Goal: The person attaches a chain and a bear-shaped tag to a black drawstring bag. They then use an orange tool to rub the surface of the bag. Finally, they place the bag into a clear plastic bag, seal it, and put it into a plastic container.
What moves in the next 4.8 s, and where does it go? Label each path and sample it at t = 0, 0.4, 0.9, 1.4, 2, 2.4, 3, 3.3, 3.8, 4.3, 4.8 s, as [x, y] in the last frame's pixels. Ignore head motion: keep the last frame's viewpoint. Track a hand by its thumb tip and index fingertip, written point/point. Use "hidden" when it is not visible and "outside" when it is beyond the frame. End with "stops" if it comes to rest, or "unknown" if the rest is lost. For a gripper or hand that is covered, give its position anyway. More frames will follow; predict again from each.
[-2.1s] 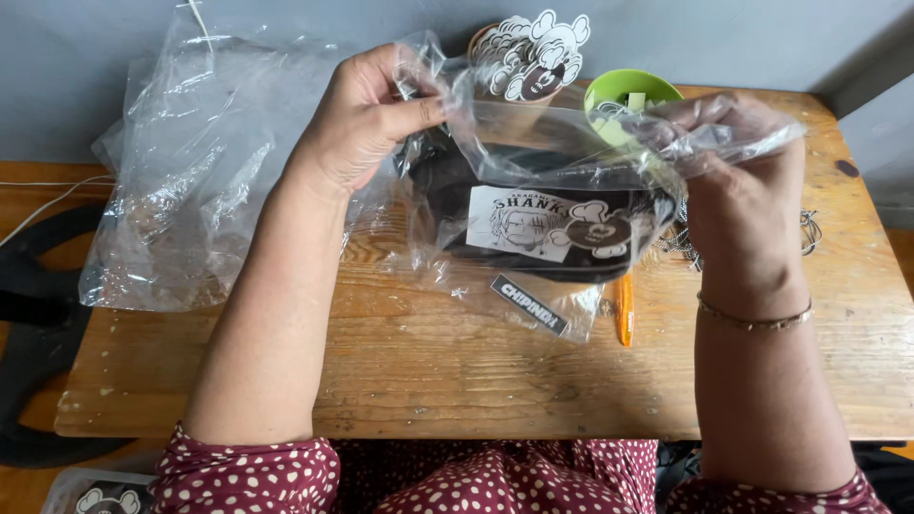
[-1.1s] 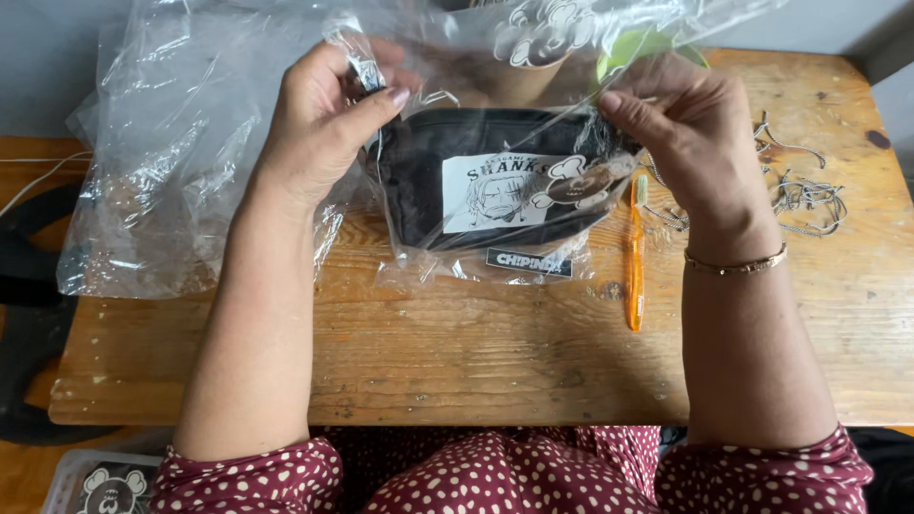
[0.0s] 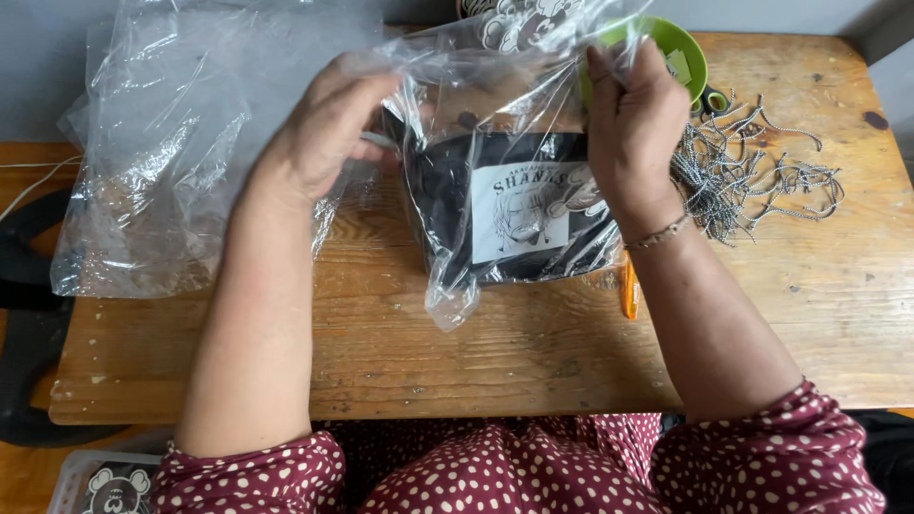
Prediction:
black pouch with Shanks print and skull tag: [514, 207] [506, 245] [499, 264] [488, 287] [508, 280] [490, 248] [478, 253] [466, 266] [468, 269] [489, 262] [492, 260]
clear plastic bag: [507, 164] [503, 210] [498, 229] [489, 248] [512, 242] [525, 242] [511, 258] [502, 268] [510, 271] [521, 265] [525, 263]
black CHIPIND sticker with yellow back: [554, 293] [564, 306] [557, 324] [516, 366] [526, 370] [478, 336] [405, 285] [402, 312] [397, 281] [418, 270] [419, 281]
left hand: [412, 88]/[402, 66] [413, 161]/[404, 161] [422, 201]/[374, 148] [421, 181]/[398, 121] [521, 293]/[460, 231] [470, 220]/[468, 205] [601, 285]/[588, 288] [622, 297]/[609, 246] [413, 317]/[383, 287] [417, 304]/[411, 298] [410, 283]/[408, 275]
right hand: [598, 49]/[609, 81] [549, 107]/[546, 126] [529, 177]/[544, 178] [531, 228]/[560, 176] [544, 161]/[563, 166] [654, 172]/[596, 185] [607, 266]/[593, 270] [573, 286]/[554, 267] [517, 299]/[476, 275] [452, 283]/[455, 283] [463, 267]/[462, 271]

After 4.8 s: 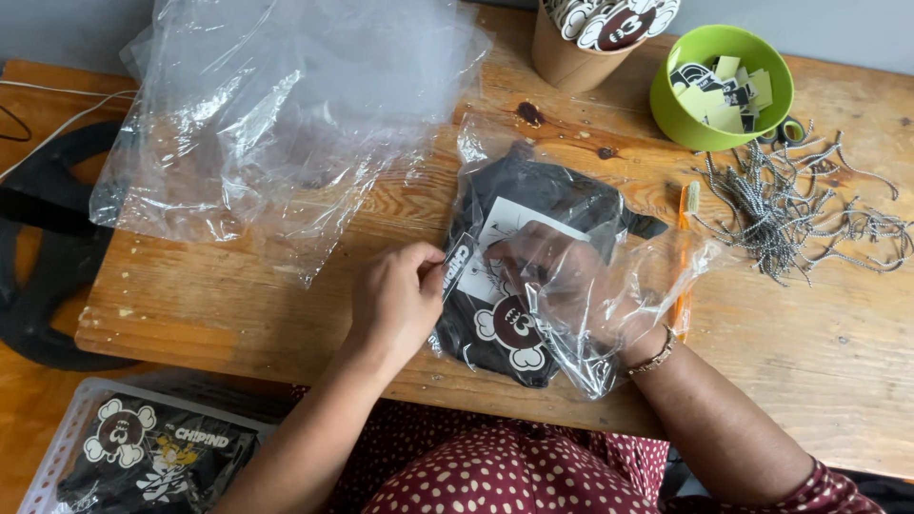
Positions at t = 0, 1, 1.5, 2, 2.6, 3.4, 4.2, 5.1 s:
black pouch with Shanks print and skull tag: [534, 260] [540, 264] [551, 269] [553, 272] [491, 308] [495, 302] [523, 304] [528, 312]
clear plastic bag: [568, 268] [575, 276] [604, 278] [636, 295] [542, 277] [538, 249] [544, 246] [555, 231]
black CHIPIND sticker with yellow back: [456, 268] [461, 257] hidden hidden [433, 359] [457, 367] [529, 381] [533, 383]
left hand: [445, 269]/[444, 261] [445, 300]/[442, 283] [533, 299]/[532, 241] [543, 275]/[543, 238] [496, 218]/[469, 185] [528, 161]/[530, 146] [498, 144]/[485, 112] [504, 175]/[504, 173]
right hand: [505, 262]/[504, 266] [473, 299]/[449, 285] [613, 306]/[563, 285] unknown

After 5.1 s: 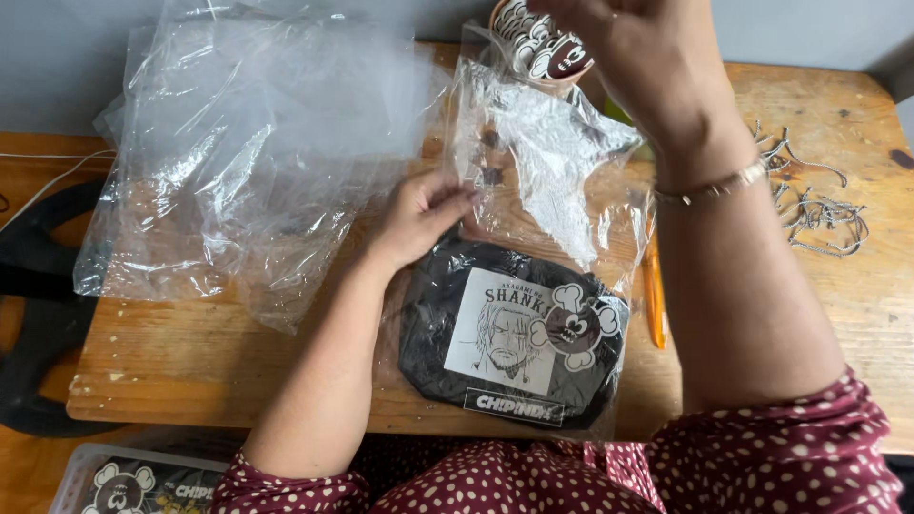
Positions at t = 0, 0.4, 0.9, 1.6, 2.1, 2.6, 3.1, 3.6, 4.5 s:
black pouch with Shanks print and skull tag: [507, 336] [504, 329] [514, 330] [521, 314] [521, 314] [521, 314] [521, 314] [521, 314] [523, 325]
black CHIPIND sticker with yellow back: [514, 408] [514, 403] [522, 405] [545, 372] [545, 372] [545, 372] [545, 372] [545, 372] [543, 390]
left hand: [472, 203]/[473, 201] [458, 196]/[457, 198] [457, 191]/[460, 203] [491, 204]/[451, 144] [514, 242]/[499, 208] [519, 232]/[500, 196] [508, 262]/[493, 231] [433, 219]/[407, 207] [429, 205]/[423, 213]
right hand: [536, 21]/[557, 29] [630, 80]/[669, 96] [670, 129]/[677, 131] [555, 274]/[558, 213] [512, 262]/[529, 211] [576, 242]/[589, 201] [558, 257]/[565, 213] [617, 249]/[645, 237] [657, 209]/[674, 204]

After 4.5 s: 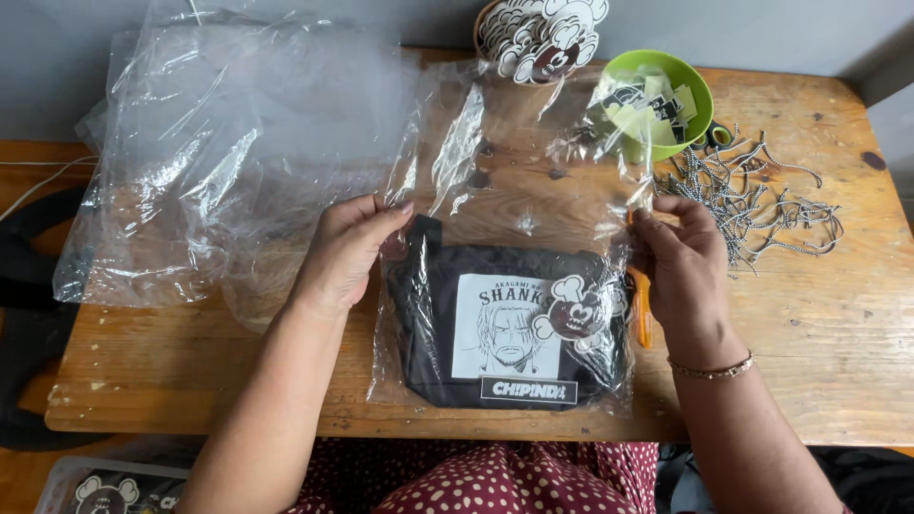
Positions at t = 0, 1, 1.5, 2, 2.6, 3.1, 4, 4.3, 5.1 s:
black pouch with Shanks print and skull tag: [510, 326] [495, 396] [491, 399] [528, 376] [513, 260] [497, 247] stops
clear plastic bag: [514, 246] [494, 361] [490, 376] [527, 359] [508, 260] [498, 245] stops
black CHIPIND sticker with yellow back: [528, 390] [518, 454] [514, 450] [554, 440] [538, 334] [516, 296] stops
left hand: [416, 208]/[410, 216] [359, 323]/[404, 297] [346, 378]/[398, 277] [365, 321]/[418, 246] [400, 191]/[431, 177] [448, 258]/[397, 190] [481, 277]/[475, 219] [481, 277]/[473, 222] [480, 255]/[472, 224]
right hand: [640, 211]/[656, 207] [639, 336]/[624, 331] [651, 353]/[593, 327] [642, 344]/[623, 283] [593, 218]/[595, 220] [513, 235]/[557, 172] [490, 258]/[508, 196] [489, 259]/[508, 199] [500, 244]/[514, 199]

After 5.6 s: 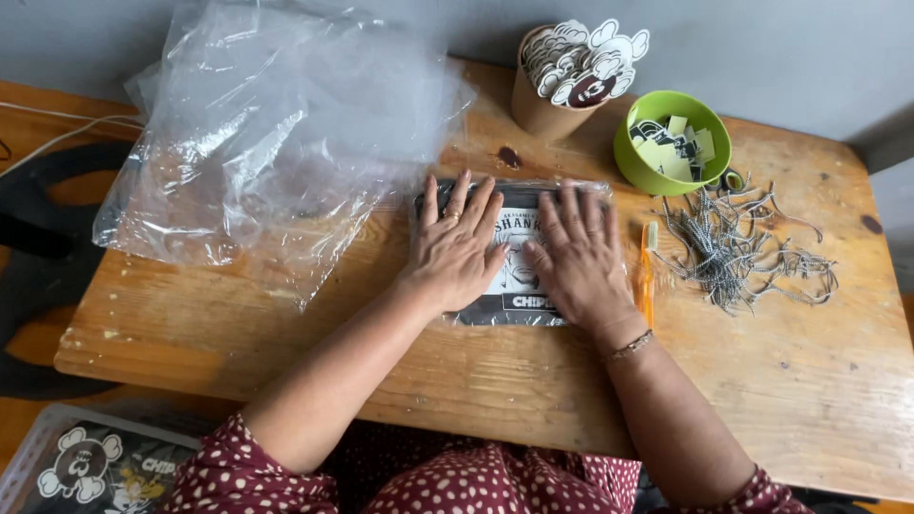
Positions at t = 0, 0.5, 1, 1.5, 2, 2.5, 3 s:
black pouch with Shanks print and skull tag: [517, 254] [525, 260] [498, 297] [388, 395] [376, 411] [215, 415] [191, 398]
clear plastic bag: [517, 254] [525, 259] [499, 295] [402, 393] [390, 411] [232, 410] [198, 397]
black CHIPIND sticker with yellow back: [534, 301] [541, 305] [533, 348] [392, 476] [364, 462] [211, 472] [203, 394]
left hand: [510, 247]/[497, 203] [512, 224]/[505, 183] [486, 277]/[499, 256] [370, 380]/[387, 338] [321, 411]/[330, 338] [204, 402]/[186, 367] [159, 395]/[80, 377]
right hand: [525, 245]/[546, 197] [593, 309]/[590, 326] [564, 346]/[556, 333] [539, 382]/[509, 382] [455, 443]/[452, 375] [317, 443]/[302, 387] [301, 424]/[290, 340]

